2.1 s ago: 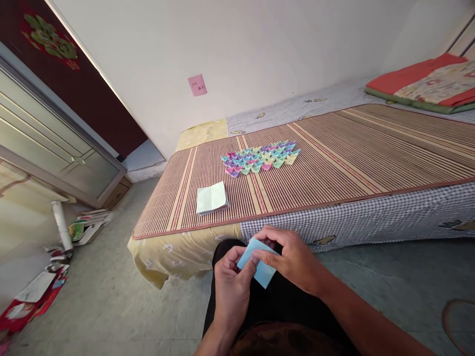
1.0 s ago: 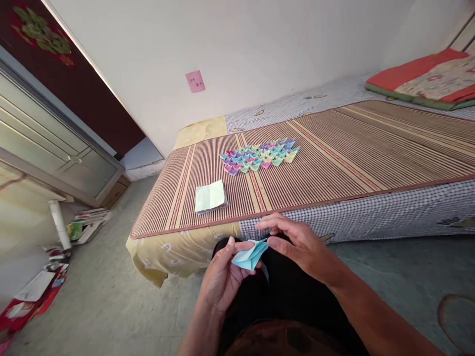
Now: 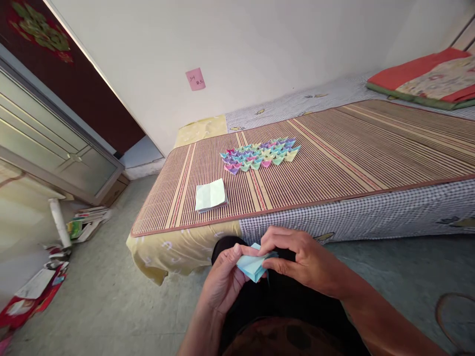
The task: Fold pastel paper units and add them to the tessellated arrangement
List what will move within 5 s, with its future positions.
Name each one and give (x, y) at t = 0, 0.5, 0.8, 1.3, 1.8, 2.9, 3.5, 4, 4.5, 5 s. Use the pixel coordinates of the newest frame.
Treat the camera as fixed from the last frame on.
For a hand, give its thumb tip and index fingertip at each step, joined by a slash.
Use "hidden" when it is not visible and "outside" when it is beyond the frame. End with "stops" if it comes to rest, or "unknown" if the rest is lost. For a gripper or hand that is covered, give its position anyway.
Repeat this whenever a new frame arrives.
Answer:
light blue origami paper: (254, 263) (257, 267) (256, 267) (255, 269) (256, 269) (263, 277) (261, 276) (262, 277) (264, 280) (256, 269)
left hand: (241, 243)/(261, 254) (245, 249)/(257, 262) (262, 260)/(254, 268) (257, 255)/(254, 270) (261, 257)/(258, 272) (266, 264)/(258, 284) (264, 264)/(254, 277) (265, 264)/(250, 276) (271, 267)/(262, 270) (258, 254)/(253, 267)
right hand: (260, 263)/(258, 262) (259, 255)/(267, 266) (259, 251)/(271, 261) (258, 253)/(268, 257) (259, 255)/(269, 260) (261, 261)/(271, 267) (261, 255)/(271, 263) (261, 255)/(273, 264) (262, 259)/(268, 259) (258, 263)/(269, 267)

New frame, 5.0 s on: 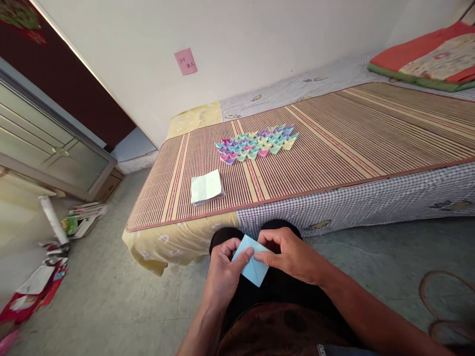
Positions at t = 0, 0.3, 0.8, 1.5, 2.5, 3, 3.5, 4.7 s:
light blue origami paper: (253, 260) (253, 259) (250, 258) (257, 263) (256, 257) (262, 262) (252, 244) (253, 242)
left hand: (255, 246)/(250, 258) (254, 247)/(249, 257) (254, 245)/(246, 258) (264, 251)/(253, 266) (258, 250)/(254, 257) (264, 253)/(263, 259) (247, 239)/(241, 249) (257, 253)/(251, 233)
right hand: (255, 254)/(266, 258) (255, 252)/(267, 259) (264, 242)/(266, 249) (258, 238)/(262, 247) (252, 253)/(268, 258) (254, 242)/(259, 249) (262, 224)/(254, 218) (262, 241)/(255, 246)

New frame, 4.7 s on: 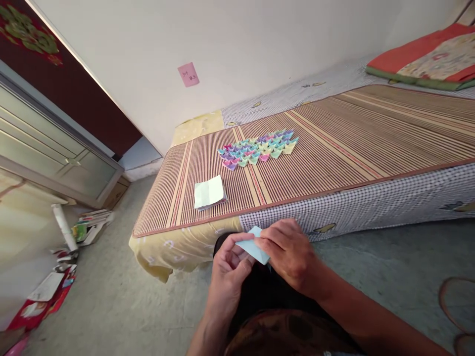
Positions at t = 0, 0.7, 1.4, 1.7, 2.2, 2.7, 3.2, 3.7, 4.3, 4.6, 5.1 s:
light blue origami paper: (255, 245) (250, 242) (251, 246) (253, 247) (257, 251) (260, 255) (260, 256) (261, 256) (258, 259) stops
left hand: (258, 256)/(252, 237) (255, 248)/(251, 245) (254, 245)/(254, 255) (258, 248)/(258, 258) (263, 254)/(261, 263) (263, 254)/(262, 264) (263, 255)/(257, 269) (265, 253)/(252, 254) (269, 259)/(259, 264) (267, 256)/(262, 266) (252, 247)/(261, 259)
right hand: (263, 244)/(257, 250) (256, 241)/(265, 250) (259, 243)/(263, 244) (264, 243)/(267, 249) (266, 245)/(270, 253) (261, 249)/(269, 258) (263, 248)/(272, 257) (265, 247)/(274, 257) (266, 256)/(274, 263) stops

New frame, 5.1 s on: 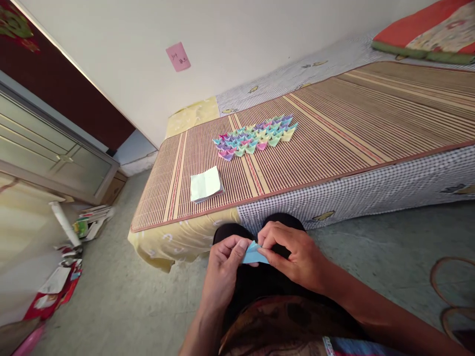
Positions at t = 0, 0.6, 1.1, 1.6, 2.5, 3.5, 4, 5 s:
light blue origami paper: (254, 253) (255, 256) (259, 253) (260, 254) (251, 239) (253, 237) (257, 235) (254, 243)
left hand: (248, 239)/(257, 251) (256, 246)/(255, 256) (262, 248)/(257, 251) (266, 249)/(256, 248) (252, 237)/(248, 248) (258, 241)/(254, 250) (232, 236)/(245, 245) (258, 245)/(256, 255)
right hand: (262, 248)/(270, 256) (262, 249)/(270, 258) (262, 246)/(270, 255) (259, 246)/(257, 243) (249, 244)/(260, 251) (256, 229)/(261, 239) (260, 226)/(266, 236) (257, 233)/(265, 244)

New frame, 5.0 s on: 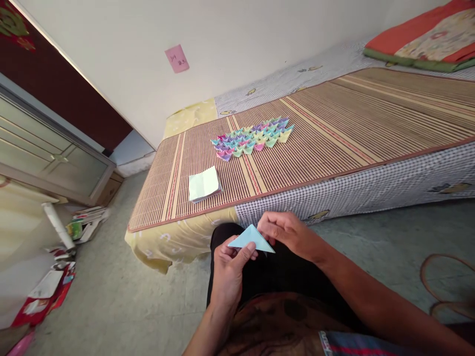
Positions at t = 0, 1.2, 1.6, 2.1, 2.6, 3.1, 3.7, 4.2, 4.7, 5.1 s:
light blue origami paper: (252, 239) (259, 248) (268, 255) (252, 226) (224, 142) (229, 160) (233, 159) (237, 155) (230, 158) (233, 161)
left hand: (255, 242)/(253, 251) (240, 236)/(250, 254) (266, 251)/(259, 258) (253, 224)/(244, 232) (217, 137)/(217, 150) (226, 152)/(226, 161) (228, 156)/(229, 157) (232, 148)/(236, 152) (229, 151)/(227, 151) (237, 152)/(233, 150)
right hand: (255, 229)/(262, 240) (253, 236)/(260, 246) (262, 247)/(272, 254) (249, 210)/(257, 221) (233, 134)/(232, 134) (229, 153)/(232, 160) (234, 158)/(229, 151) (241, 153)/(232, 151) (238, 155)/(228, 147) (234, 153)/(234, 159)

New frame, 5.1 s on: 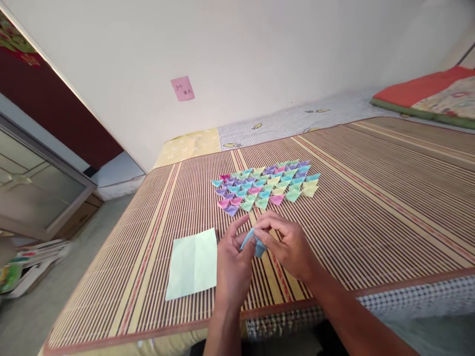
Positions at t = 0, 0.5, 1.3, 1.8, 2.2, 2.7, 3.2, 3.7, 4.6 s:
light blue origami paper: (254, 242) (260, 235) (256, 242) (266, 245) (256, 237) (262, 240) (268, 242) (259, 244) (251, 238)
left hand: (263, 231)/(251, 216) (272, 240)/(270, 240) (266, 236)/(260, 252) (260, 237)/(265, 249) (253, 232)/(256, 244) (271, 240)/(266, 247) (269, 245)/(261, 232) (261, 245)/(260, 240) (245, 230)/(245, 239)
right hand: (256, 229)/(255, 239) (262, 221)/(264, 230) (257, 228)/(256, 237) (259, 227)/(254, 235) (256, 226)/(255, 234) (260, 225)/(262, 237) (259, 222)/(264, 232) (254, 225)/(251, 228) (256, 228)/(257, 237)

